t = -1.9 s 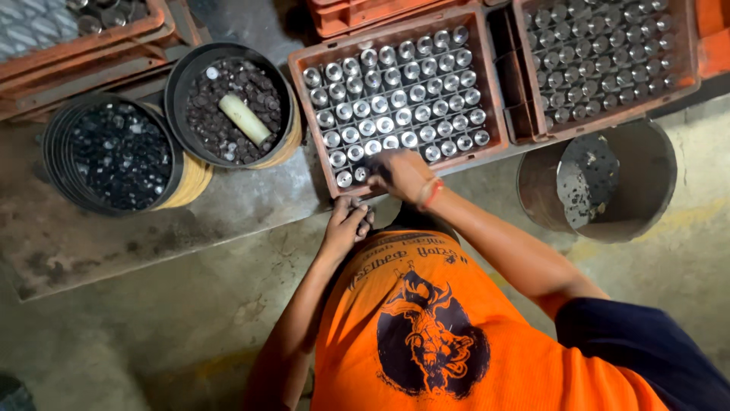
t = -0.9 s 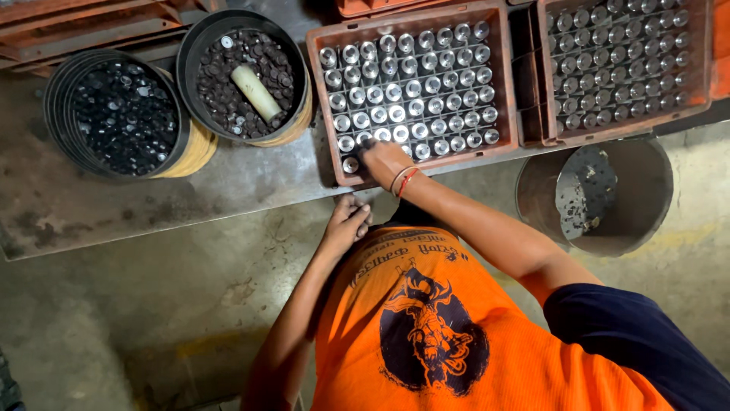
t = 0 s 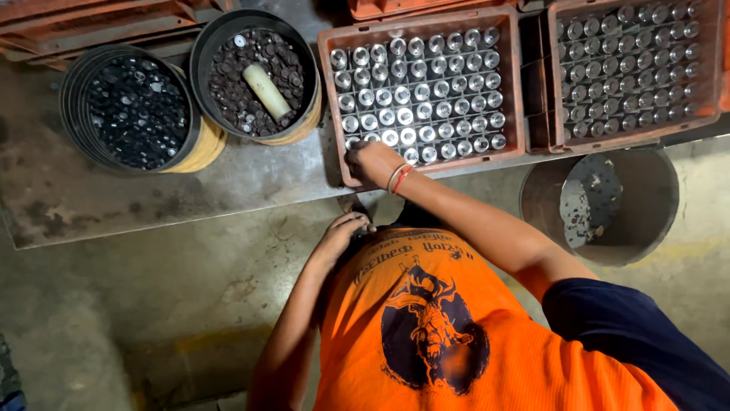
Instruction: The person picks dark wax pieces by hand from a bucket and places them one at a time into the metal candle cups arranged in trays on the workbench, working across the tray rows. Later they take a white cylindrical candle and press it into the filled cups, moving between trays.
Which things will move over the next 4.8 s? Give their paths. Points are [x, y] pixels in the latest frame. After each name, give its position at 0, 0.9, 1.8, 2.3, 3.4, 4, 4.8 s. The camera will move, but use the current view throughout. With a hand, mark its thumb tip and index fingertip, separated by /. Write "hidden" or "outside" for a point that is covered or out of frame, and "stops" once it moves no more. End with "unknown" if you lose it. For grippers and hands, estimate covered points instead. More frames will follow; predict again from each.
off-white cylindrical candle: [266, 91] [266, 91] [358, 160] [380, 147] [376, 75] [352, 55] [382, 38]
left hand: [364, 218]/[371, 222] [172, 95]/[145, 82] [331, 145]/[335, 139] [319, 218]/[325, 220] [287, 227]/[280, 224] [208, 185]/[180, 176] [215, 146]/[161, 112]
right hand: [354, 169]/[354, 165] [350, 166]/[353, 158] [377, 186]/[379, 136] [381, 158]/[386, 124] [368, 86]/[382, 47] [347, 63]/[351, 20] [382, 49]/[395, 8]

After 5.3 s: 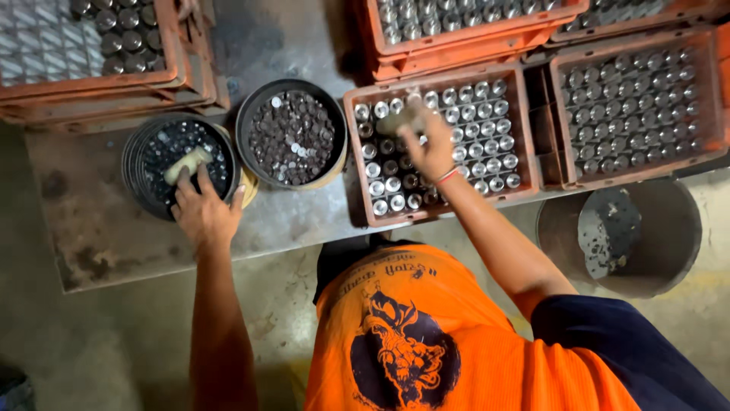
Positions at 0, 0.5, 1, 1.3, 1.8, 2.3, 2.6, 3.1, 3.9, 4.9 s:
off-white cylindrical candle: [399, 120] [397, 158] [415, 171] [416, 187] [427, 170] [413, 150] [404, 146] [421, 88] [455, 93] [443, 142]
right hand: [394, 128]/[399, 97] [398, 164]/[396, 134] [414, 179]/[420, 150] [418, 199]/[420, 174] [424, 184]/[429, 162] [417, 153]/[422, 126] [404, 146]/[403, 118] [420, 98]/[433, 70] [447, 99]/[463, 72] [441, 148]/[452, 121]

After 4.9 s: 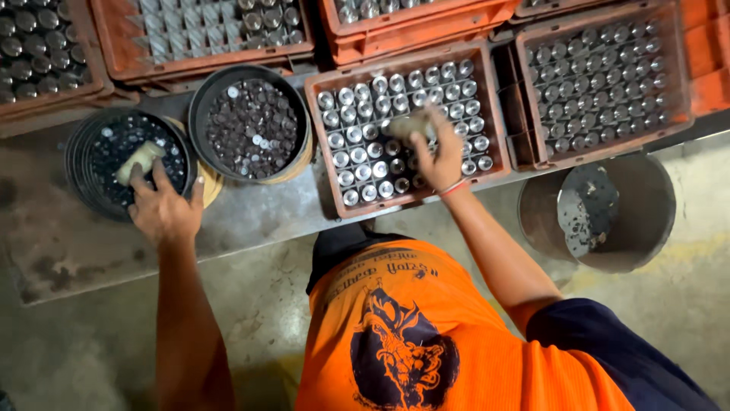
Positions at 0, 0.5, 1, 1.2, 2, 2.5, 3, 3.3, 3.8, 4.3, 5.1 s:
off-white cylindrical candle: [411, 126] [376, 151] [394, 165] [401, 170] [403, 183] [446, 160] [421, 130] [448, 100] [408, 88] [434, 52] [457, 84]
right hand: [409, 133]/[419, 103] [373, 156]/[369, 127] [398, 177]/[401, 151] [404, 174]/[406, 148] [406, 193]/[407, 173] [440, 171]/[456, 145] [420, 140]/[435, 107] [438, 106]/[469, 74] [407, 82]/[425, 43] [420, 60]/[446, 25] [452, 92]/[480, 59]

